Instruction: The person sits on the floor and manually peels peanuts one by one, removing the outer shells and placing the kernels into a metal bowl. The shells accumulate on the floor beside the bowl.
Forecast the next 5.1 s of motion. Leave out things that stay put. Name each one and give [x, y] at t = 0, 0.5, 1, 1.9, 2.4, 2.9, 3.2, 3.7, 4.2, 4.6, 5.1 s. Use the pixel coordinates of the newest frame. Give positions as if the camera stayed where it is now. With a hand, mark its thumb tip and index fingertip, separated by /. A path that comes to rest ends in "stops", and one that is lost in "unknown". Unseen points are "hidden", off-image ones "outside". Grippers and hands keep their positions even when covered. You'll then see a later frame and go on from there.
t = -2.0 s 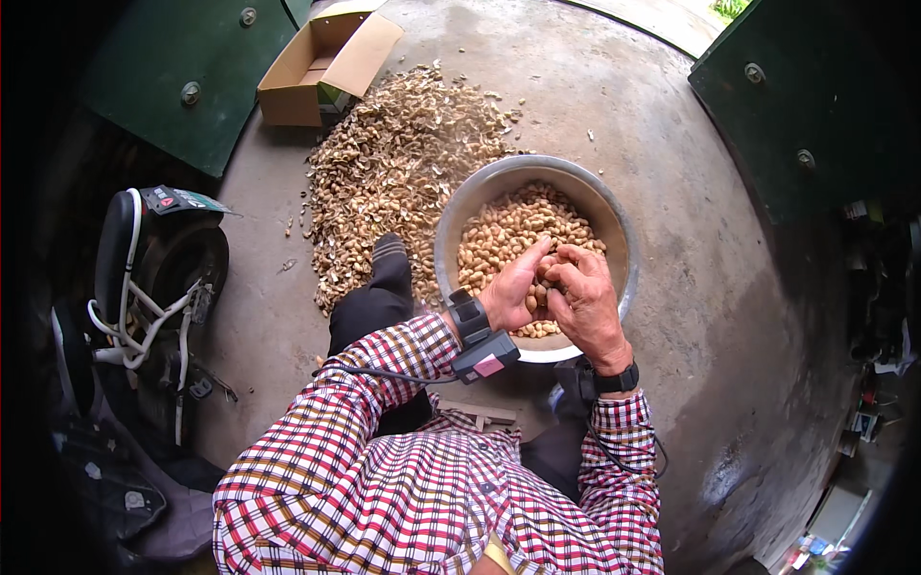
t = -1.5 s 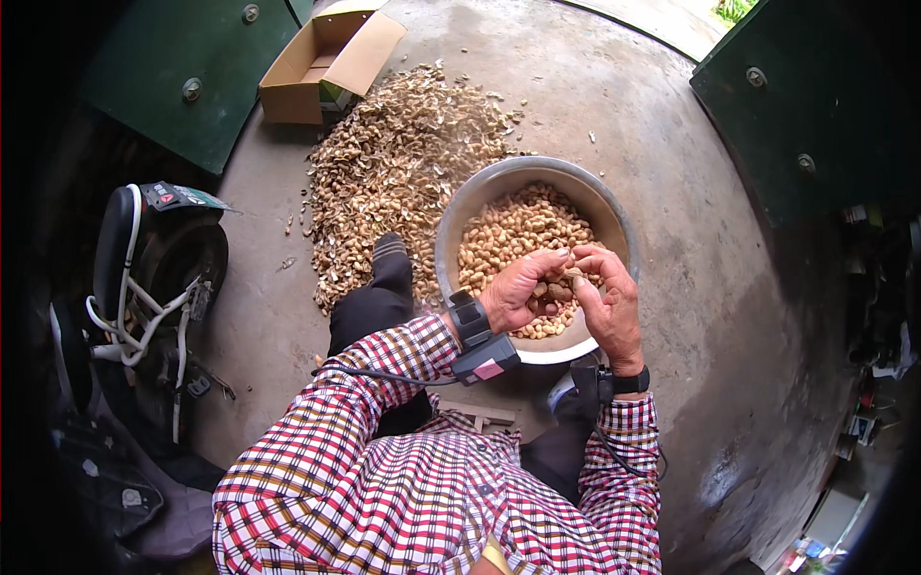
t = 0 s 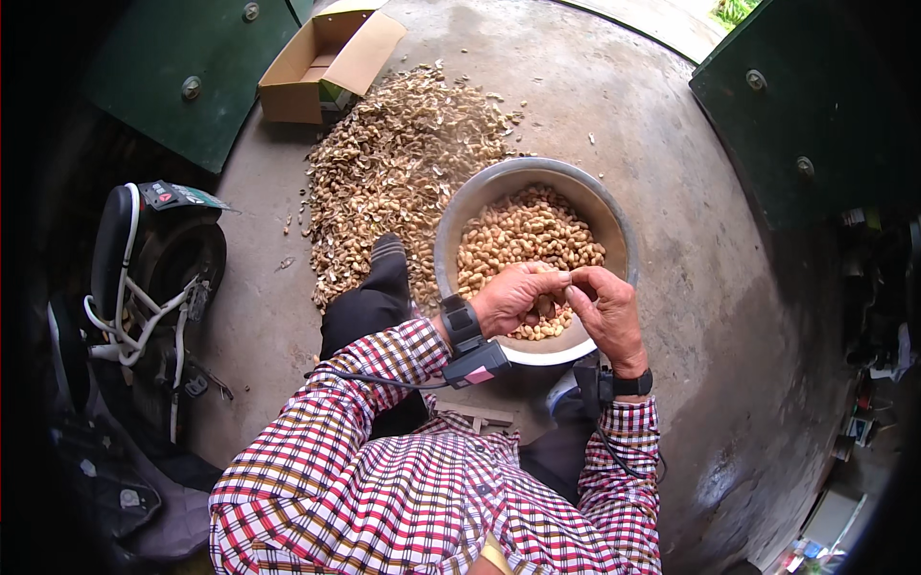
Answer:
handful of unshelled peanuts: [543, 308] [546, 306] [543, 305] [547, 308] [545, 301] [533, 279] [533, 282] [542, 292] [539, 304] stops
single peanut pod: [570, 277] [570, 277] [571, 277] [583, 279] [631, 234] hidden hidden hidden hidden hidden hidden
single peanut pod: hidden hidden hidden hidden hidden hidden [536, 281] [557, 268] [572, 271] [569, 270] [578, 264]
left hand: [563, 274]/[563, 287] [567, 274]/[571, 285] [563, 274]/[572, 284] [562, 280]/[566, 290] [548, 266]/[561, 285] [528, 244]/[550, 262] [529, 246]/[552, 259] [552, 255]/[558, 266] [565, 269]/[566, 282] stops
right hand: [573, 291]/[575, 280] [574, 284]/[570, 279] [589, 267]/[580, 266] [582, 285]/[589, 285] [622, 239]/[622, 234] [551, 286]/[560, 271] [541, 292]/[547, 281] [574, 278]/[572, 269] [582, 267]/[574, 267] [577, 266]/[566, 262] [557, 273]/[539, 252]

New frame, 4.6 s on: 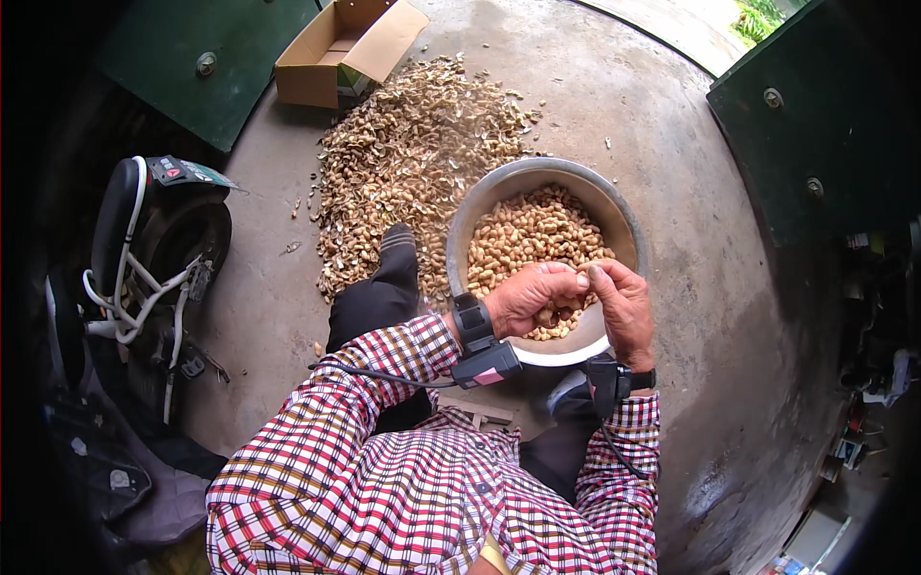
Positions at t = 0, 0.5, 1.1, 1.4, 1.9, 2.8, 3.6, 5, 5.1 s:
handful of unshelled peanuts: [550, 312] [553, 311] [568, 305] [572, 307] [574, 309] [574, 298] [570, 298] [548, 291] [547, 290]
single peanut pod: [584, 275] [594, 269] [606, 261] [603, 266] [606, 269] [598, 259] [606, 258] hidden hidden
left hand: [584, 278]/[582, 291] [580, 277]/[583, 285] [598, 269]/[608, 269] [598, 272]/[596, 281] [600, 274]/[596, 285] [587, 259]/[588, 275] [583, 264]/[589, 275] [550, 249]/[556, 273] [551, 247]/[556, 271]
right hand: [594, 271]/[582, 266] [574, 277]/[555, 253] [614, 260]/[587, 258] [614, 264]/[600, 262] [616, 266]/[602, 269] [611, 252]/[596, 269] [615, 253]/[602, 264] [576, 225]/[566, 207] [580, 227]/[571, 210]

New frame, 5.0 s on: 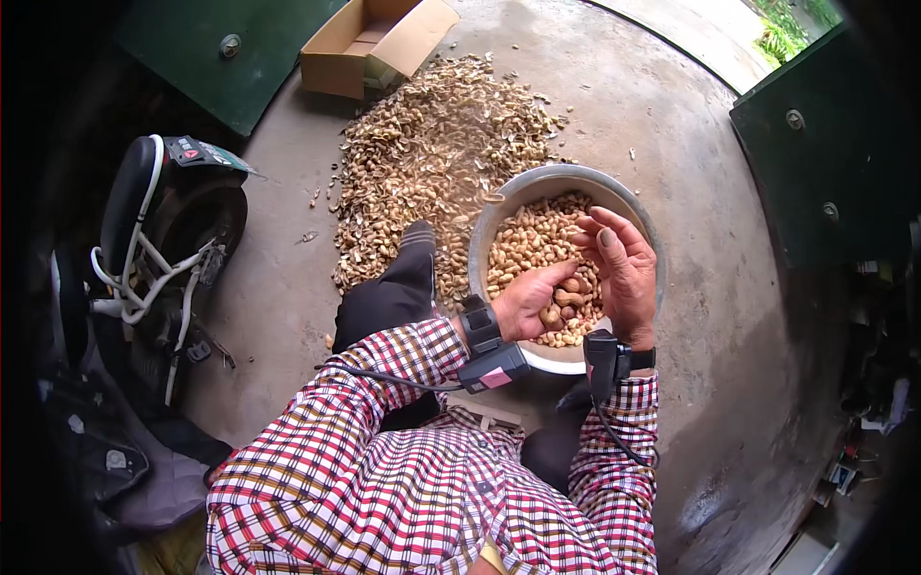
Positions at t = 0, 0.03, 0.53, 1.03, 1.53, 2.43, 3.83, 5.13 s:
handful of unshelled peanuts: [567, 299] [565, 298] [566, 293] [599, 299] [591, 316] [590, 320] [583, 326] hidden
single peanut pod: hidden hidden hidden [633, 285] [624, 284] [622, 286] [614, 289] [614, 296]
left hand: [571, 256]/[576, 281] [572, 255]/[576, 279] [576, 255]/[591, 266] [611, 272]/[616, 280] [620, 291]/[616, 287] [618, 299]/[618, 302] [609, 296]/[604, 303] [580, 257]/[574, 261]
right hand: [601, 234]/[591, 215] [605, 236]/[596, 218] [560, 314]/[563, 294] [648, 276]/[641, 271] [635, 278]/[624, 283] [637, 279]/[624, 284] [622, 284]/[618, 307] [624, 292]/[620, 295]

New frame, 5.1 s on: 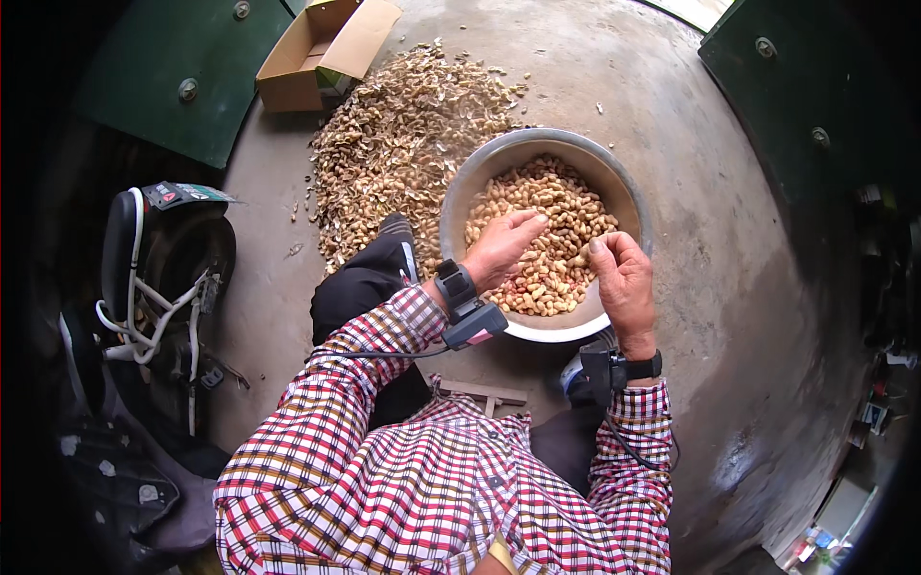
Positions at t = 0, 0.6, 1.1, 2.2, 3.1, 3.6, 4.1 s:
single peanut pod: [587, 249] [581, 242] [592, 246] hidden hidden [592, 218] [595, 233]
left hand: [547, 216]/[545, 222] [572, 228]/[579, 236] [581, 247]/[586, 250] [584, 255]/[586, 249] [580, 247]/[582, 252] [589, 231]/[595, 231] [589, 244]/[588, 232]
right hand: [596, 243]/[594, 248] [589, 244]/[583, 245] [597, 238]/[580, 223] [552, 273]/[568, 211] [550, 247]/[543, 229] [591, 213]/[552, 215] [604, 224]/[588, 239]

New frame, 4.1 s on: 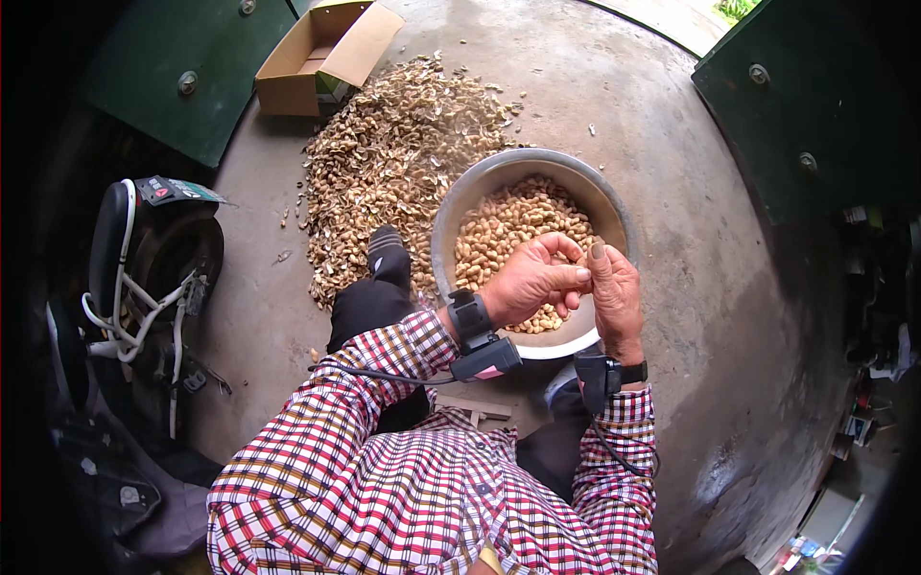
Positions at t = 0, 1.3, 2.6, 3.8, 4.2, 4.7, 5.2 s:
single peanut pod: [590, 259] [573, 264] [584, 259] [610, 257] [585, 246] [574, 260] hidden
left hand: [584, 270]/[583, 258] [573, 271]/[571, 264] [577, 261]/[575, 260] [568, 249]/[568, 248] [549, 246]/[549, 248] [557, 257]/[558, 262] [492, 217]/[535, 247]
right hand: [599, 251]/[582, 264] [579, 257]/[582, 280] [590, 252]/[583, 273] [626, 243]/[605, 253] [593, 243]/[584, 250] [591, 246]/[585, 255] [618, 202]/[600, 194]

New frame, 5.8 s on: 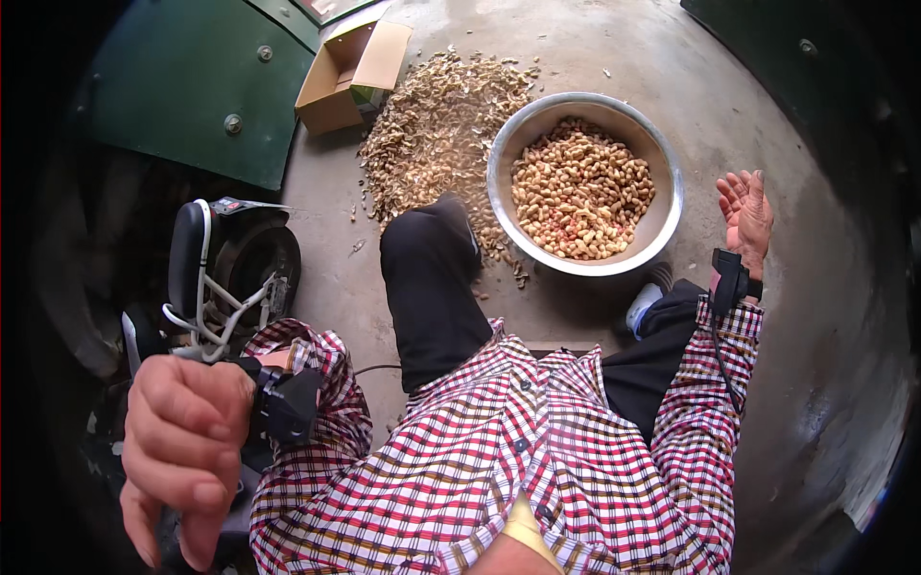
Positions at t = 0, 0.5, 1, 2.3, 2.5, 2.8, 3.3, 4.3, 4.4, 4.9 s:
left hand: [218, 571]/[160, 556] outside unknown
right hand: [762, 172]/[740, 173] [754, 169]/[730, 173] [783, 210]/[758, 203] [760, 199]/[742, 203] [677, 186]/[679, 191] [599, 239]/[612, 222] [588, 256]/[610, 243] [574, 254]/[589, 240] [574, 255]/[589, 240] [569, 257]/[581, 247]

